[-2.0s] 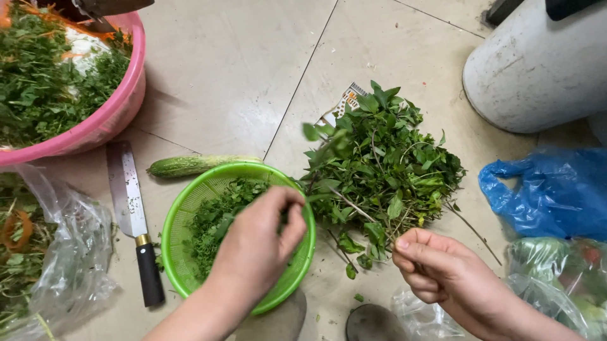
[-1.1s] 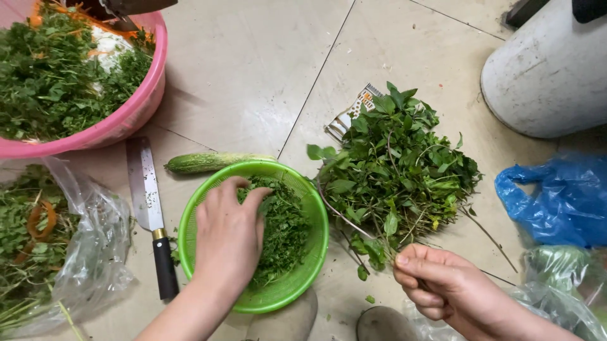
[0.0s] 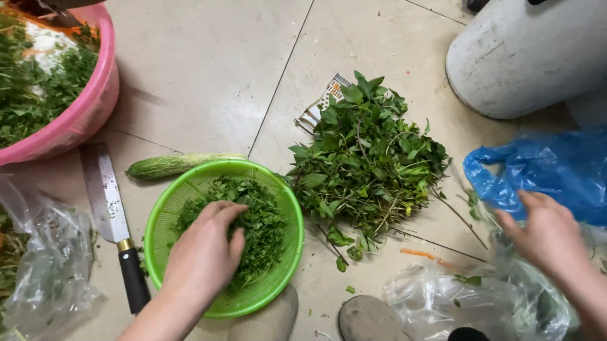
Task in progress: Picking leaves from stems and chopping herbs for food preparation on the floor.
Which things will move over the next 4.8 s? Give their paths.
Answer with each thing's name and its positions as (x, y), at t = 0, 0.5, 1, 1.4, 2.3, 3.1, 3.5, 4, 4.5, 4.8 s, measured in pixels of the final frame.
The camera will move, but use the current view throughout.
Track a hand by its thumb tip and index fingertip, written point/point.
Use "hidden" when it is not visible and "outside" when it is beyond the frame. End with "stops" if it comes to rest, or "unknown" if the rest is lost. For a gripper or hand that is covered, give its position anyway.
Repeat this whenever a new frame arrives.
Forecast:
herb sprig with long pale stem: (479, 210) (469, 203) stops
herb sprig with curved purple stem: (331, 242) (325, 231) (325, 195) (319, 206) (301, 215) (305, 214) (316, 216) (315, 227) (331, 233) (321, 251)
left hand: (243, 232)/(245, 207) (280, 239)/(282, 219) (306, 227)/(305, 210) (308, 202)/(305, 182) (288, 211)/(291, 206) (232, 240)/(239, 231) (256, 223)/(258, 217) (252, 216)/(254, 214) (230, 218)/(228, 199) (268, 226)/(266, 212)
right hand: (492, 210)/(506, 196) (324, 242)/(327, 236) (355, 252)/(346, 248) (356, 255)/(344, 253) (351, 245)/(346, 244) (368, 259)/(362, 266) (370, 259)/(363, 267) (359, 268)/(354, 275) (363, 265)/(358, 275) (356, 273)/(350, 282)

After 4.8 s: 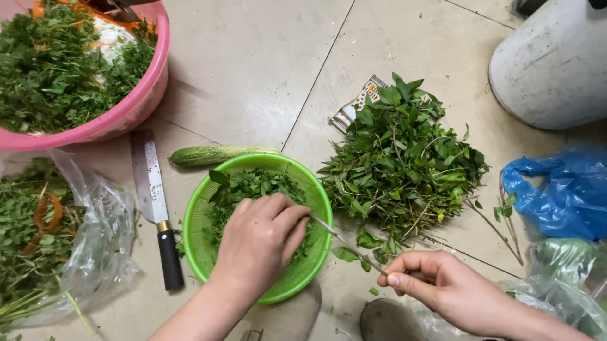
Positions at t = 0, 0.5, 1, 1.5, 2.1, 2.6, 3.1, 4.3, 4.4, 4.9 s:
herb sprig with curved purple stem: (356, 252) (427, 241) (496, 231) stops
small thin-stemmed herb sprig: hidden hidden (396, 203) (352, 230) (353, 249) (511, 215) hidden hidden hidden hidden
left hand: (306, 222)/(305, 209) (262, 215)/(264, 201) (307, 238)/(311, 218) (344, 236)/(341, 223) (339, 264)/(350, 244) (267, 232)/(270, 211) (311, 237)/(308, 218) (267, 237)/(264, 226) (282, 240)/(276, 224) (327, 246)/(324, 237)
right hand: (388, 278)/(380, 286) (480, 226)/(472, 217) (398, 219)/(400, 208) (382, 258)/(383, 257) (376, 270)/(378, 273) (475, 234)/(481, 218) (430, 193)/(430, 191) (456, 216)/(458, 208) (431, 205)/(431, 202) (434, 212)/(432, 206)

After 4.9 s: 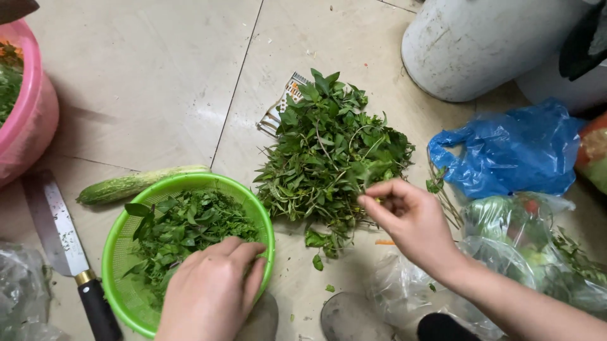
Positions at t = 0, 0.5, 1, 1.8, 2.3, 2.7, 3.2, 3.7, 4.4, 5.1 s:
short leafy herb sprig: (362, 180) (316, 231) (320, 246) hidden hidden hidden hidden hidden hidden hidden
herb sprig with bent brown stem: hidden hidden hidden (333, 168) (318, 225) (321, 242) (324, 249) (310, 259) (311, 265) (463, 167)
left hand: (263, 260)/(260, 250) (293, 249)/(306, 237) (295, 254)/(296, 242) (228, 265)/(222, 248) (281, 252)/(287, 234) (278, 246)/(280, 232) (235, 222)/(244, 214) (295, 257)/(300, 250) (307, 269)/(312, 260) (228, 263)/(216, 227)
right hand: (361, 203)/(360, 197) (337, 261)/(334, 254) (348, 258)/(344, 253) (336, 170)/(340, 171) (343, 245)/(342, 243) (350, 251)/(349, 246) (338, 260)/(340, 258) (320, 269)/(322, 267) (319, 276)/(321, 274) (381, 167)/(378, 164)

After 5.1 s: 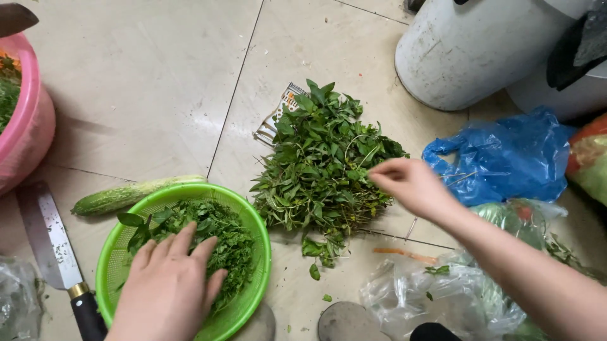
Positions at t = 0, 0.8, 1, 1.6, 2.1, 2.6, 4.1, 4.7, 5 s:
branched broad-leaved herb sprig: (368, 174) (381, 156) (329, 192) (325, 249) (331, 252) (330, 263) (301, 248) (302, 263) (301, 257)
left hand: (223, 275)/(210, 239) (252, 264)/(249, 247) (273, 258)/(269, 245) (277, 260)/(274, 252) (239, 247)/(244, 242) (282, 260)/(290, 250) (306, 259)/(309, 259) (269, 253)/(286, 236) (270, 247)/(275, 238)
right hand: (374, 177)/(371, 174) (390, 171)/(379, 167) (361, 214)/(350, 208) (340, 256)/(331, 248) (343, 264)/(336, 255) (339, 271)/(332, 265) (325, 228)/(306, 235) (318, 273)/(316, 279) (323, 268)/(320, 272)

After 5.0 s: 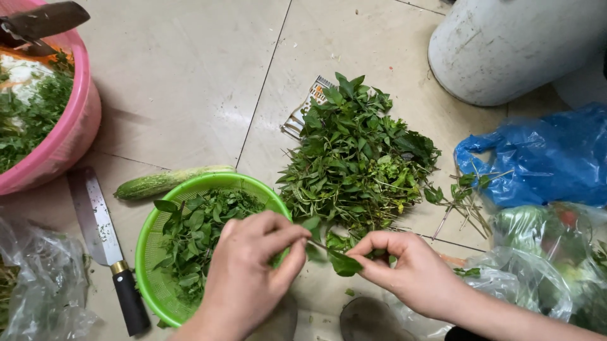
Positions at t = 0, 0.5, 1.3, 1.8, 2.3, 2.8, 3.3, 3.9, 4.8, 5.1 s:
leafy herb sprig with dark stem: hidden hidden (398, 205) (385, 197) (342, 224) (329, 239) (330, 246) (332, 250) (339, 264) (335, 271)
left hand: (301, 239)/(305, 231) (329, 267)/(327, 250) (245, 263)/(240, 223) (274, 266)/(275, 244) (316, 251)/(316, 239) (309, 247)/(309, 238) (297, 248)/(297, 245) (300, 254)/(302, 240) (322, 270)/(324, 256) (319, 278)/(317, 272)
right hand: (350, 264)/(348, 268) (349, 267)/(351, 270) (402, 213)/(401, 208) (399, 201)/(391, 203) (371, 238)/(364, 235) (361, 258)/(348, 238) (362, 255)/(359, 253) (362, 260)/(356, 259) (352, 273)/(351, 272) (345, 279)/(346, 279)

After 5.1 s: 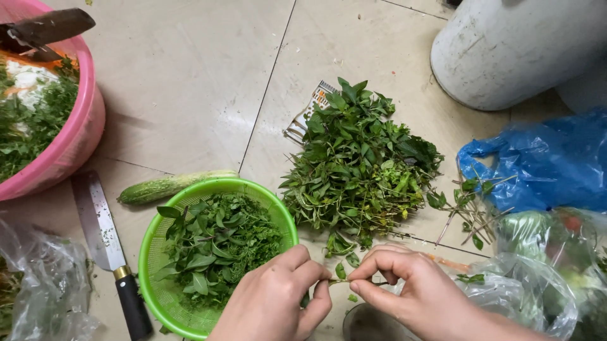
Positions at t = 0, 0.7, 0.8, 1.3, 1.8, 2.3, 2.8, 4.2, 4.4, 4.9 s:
leafy herb sprig with dark stem: (343, 280) (469, 202) (473, 208) stops
slender green herb sprig: hidden hidden hidden hidden (351, 232) (345, 263) (377, 254) (338, 268) (340, 261) (409, 234)
left hand: (325, 285)/(323, 279) (227, 256)/(227, 235) (225, 263)/(226, 234) (253, 272)/(245, 239) (271, 275)/(267, 257) (316, 271)/(315, 261) (288, 251)/(292, 247) (312, 270)/(318, 268) (312, 262)/(316, 255) (255, 243)/(260, 239)
right hand: (352, 287)/(352, 286) (451, 219)/(462, 197) (450, 209)/(456, 197) (379, 201)/(375, 199) (365, 227)/(364, 220) (373, 266)/(373, 258) (385, 258)/(383, 252) (365, 277)/(366, 275) (374, 264)/(373, 259) (421, 244)/(416, 241)

